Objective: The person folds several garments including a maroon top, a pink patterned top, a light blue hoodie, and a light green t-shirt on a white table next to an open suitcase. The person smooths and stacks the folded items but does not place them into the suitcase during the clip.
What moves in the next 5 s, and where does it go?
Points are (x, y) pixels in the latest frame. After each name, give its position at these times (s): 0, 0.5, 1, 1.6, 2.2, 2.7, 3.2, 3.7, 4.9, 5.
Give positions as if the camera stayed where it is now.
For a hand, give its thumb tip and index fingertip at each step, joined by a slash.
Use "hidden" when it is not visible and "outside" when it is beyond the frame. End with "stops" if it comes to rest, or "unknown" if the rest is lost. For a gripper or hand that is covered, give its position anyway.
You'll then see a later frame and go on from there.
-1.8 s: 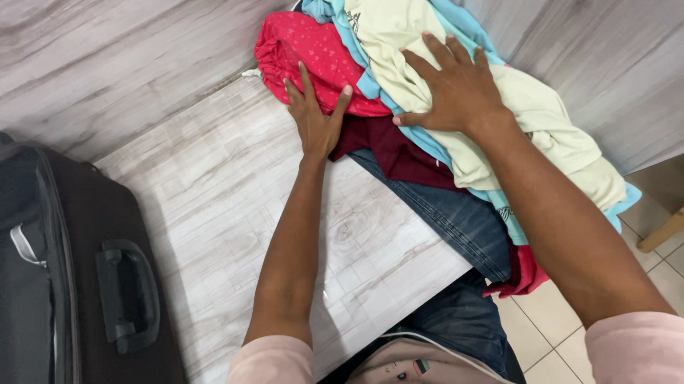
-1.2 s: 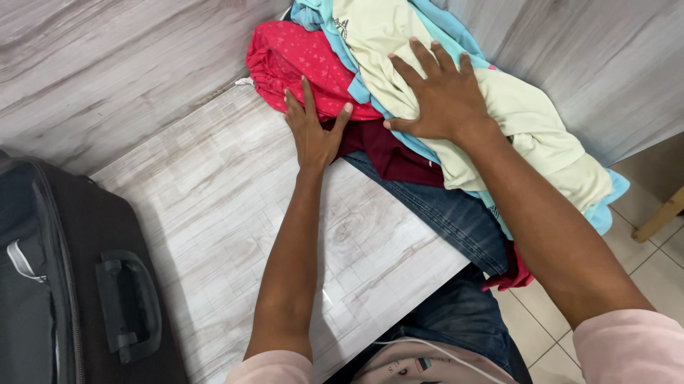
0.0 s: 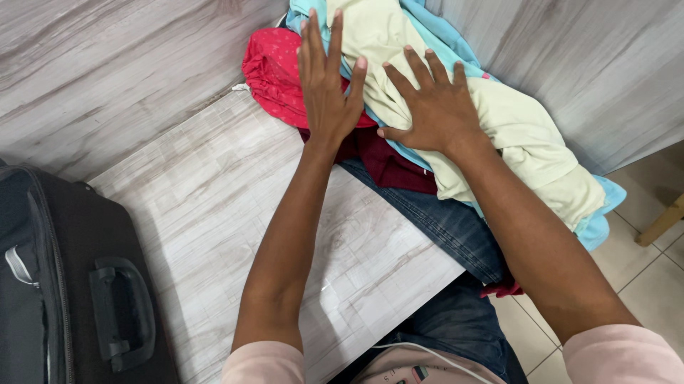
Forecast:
light green t-shirt: (470, 115) (470, 115) (461, 112) (463, 104) (444, 92) (454, 98) (465, 101) (466, 104) (494, 171) (477, 178)
left hand: (363, 60)/(337, 19) (387, 62)/(387, 34) (395, 63)/(379, 22) (399, 53)/(373, 5) (402, 29)/outside (400, 29)/outside (403, 29)/outside (402, 28)/outside outside/(341, 47) (371, 25)/(337, 50)
right hand: (380, 138)/(388, 66) (379, 138)/(388, 70) (432, 160)/(466, 100) (447, 183)/(486, 122) (441, 184)/(487, 124) (447, 188)/(490, 136) (461, 193)/(507, 149) (463, 190)/(509, 149) outside/(638, 228) (652, 249)/(614, 243)

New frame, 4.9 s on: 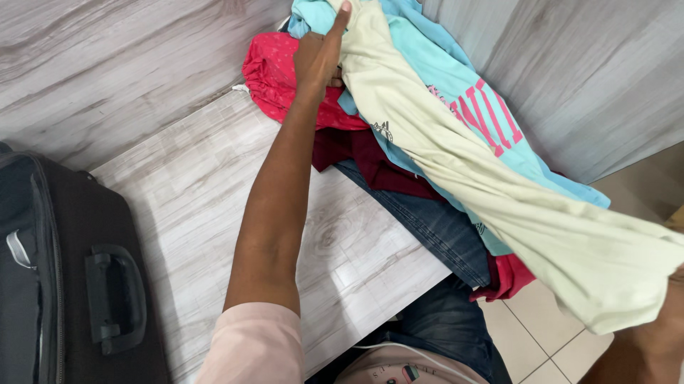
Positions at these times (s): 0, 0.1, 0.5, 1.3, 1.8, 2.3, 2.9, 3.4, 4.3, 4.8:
light green t-shirt: (476, 176) (460, 183) (436, 170) (434, 177) (401, 167) (386, 181) (393, 173) (398, 165) (421, 95) (419, 98)
left hand: (350, 10)/(336, 55) (365, 34)/(333, 59) (340, 21)/(344, 35) (359, 40)/(353, 49) (324, 49)/(321, 24) (362, 100)/(308, 85) (301, 48)/(307, 40) outside (384, 12)/outside (386, 37)/outside
right hand: (672, 250)/(624, 236) (638, 257)/(602, 250) (510, 288)/(538, 250) (523, 263)/(523, 244) (481, 275)/(476, 235) (450, 265)/(442, 215) (453, 262)/(466, 224) (463, 274)/(478, 224) (461, 166)/(492, 106) (460, 151)/(482, 107)

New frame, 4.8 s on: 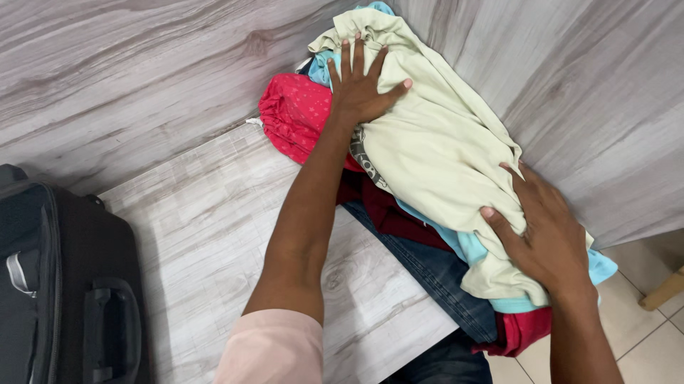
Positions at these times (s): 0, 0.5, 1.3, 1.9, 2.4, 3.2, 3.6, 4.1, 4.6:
light green t-shirt: (444, 155) (446, 163) (474, 177) (441, 174) stops
left hand: (410, 85)/(382, 48) (398, 171)/(380, 116) (454, 102)/(447, 85) (363, 121)/(315, 95) (367, 131)/(318, 96) (332, 136)/(288, 109) (347, 138)/(300, 101) (347, 147)/(302, 105) (352, 161)/(310, 113)
right hand: (483, 209)/(506, 166) (510, 203)/(518, 182) (495, 218)/(516, 198) (461, 177)/(488, 140) (385, 156)/(398, 105) (351, 111)/(369, 47) (333, 118)/(343, 53) stops

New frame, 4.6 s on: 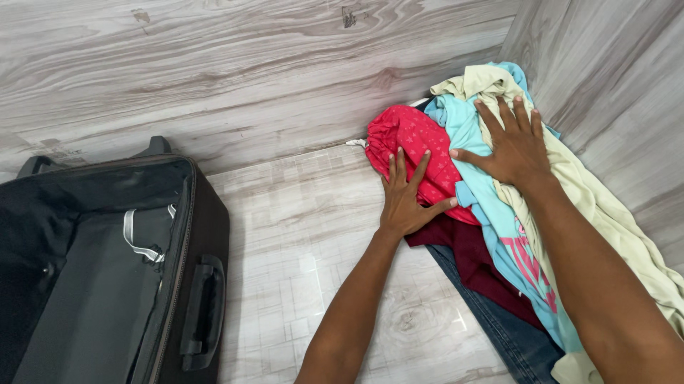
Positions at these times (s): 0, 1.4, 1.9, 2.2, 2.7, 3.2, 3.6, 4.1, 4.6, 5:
light green t-shirt: (577, 203) (576, 231) (593, 249) (589, 262) (569, 266) (517, 301) (432, 304) (429, 314) (453, 311) (486, 301)
left hand: (457, 205)/(427, 149) (433, 201)/(419, 188) (521, 204)/(525, 217) (533, 189)/(537, 184) (517, 161)/(539, 160) (457, 146)/(463, 158) (359, 136)/(365, 144) (315, 142)/(324, 156) (335, 159)/(345, 168) (367, 165)/(376, 170)
right hand: (452, 157)/(479, 100) (548, 248)/(604, 215) (567, 255)/(576, 238) (533, 291)/(547, 268) (559, 303)/(583, 273) (488, 317)/(514, 303) (440, 368)/(437, 302) outside/(470, 322) outside/(522, 326) outside/(582, 323)

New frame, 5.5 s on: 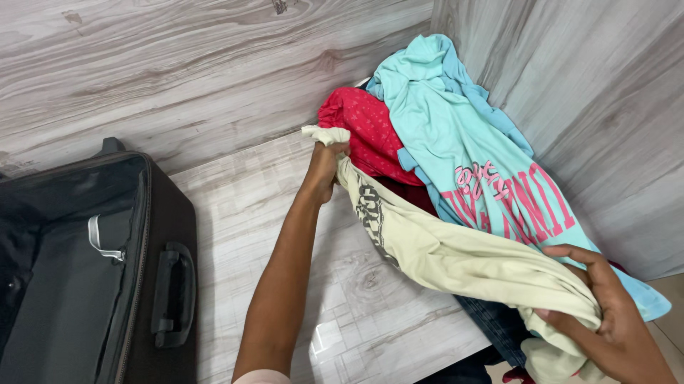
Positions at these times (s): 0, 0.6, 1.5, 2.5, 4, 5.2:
light green t-shirt: (460, 258) (507, 182) (499, 178) (481, 172) stops
open black suitcase: (83, 275) (83, 275) (83, 275) (83, 275) (83, 275) outside
left hand: (344, 145)/(344, 136) (442, 79)/(396, 60) (450, 128)/(420, 83) (448, 158)/(424, 117) (401, 225)/(384, 182) outside
right hand: (542, 308)/(550, 253) (560, 275)/(594, 229) (531, 260)/(582, 216) (515, 271)/(585, 235) (431, 274)/(448, 248) outside

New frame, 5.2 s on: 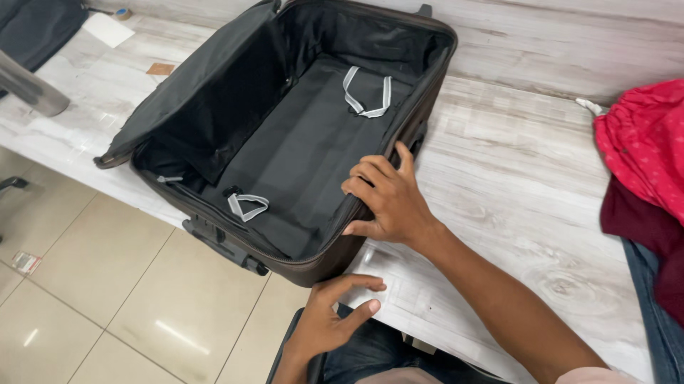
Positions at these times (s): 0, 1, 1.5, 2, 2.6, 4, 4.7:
left hand: (377, 305)/(378, 285) (308, 269)/(249, 243) (329, 280)/(260, 242) (384, 278)/(385, 274) (470, 273)/(454, 220) (609, 258)/(590, 204) (647, 273)/(623, 216)
right hand: (341, 233)/(350, 193) (368, 212)/(360, 176) (379, 215)/(367, 176) (445, 192)/(462, 156) (537, 217)/(573, 191) outside outside

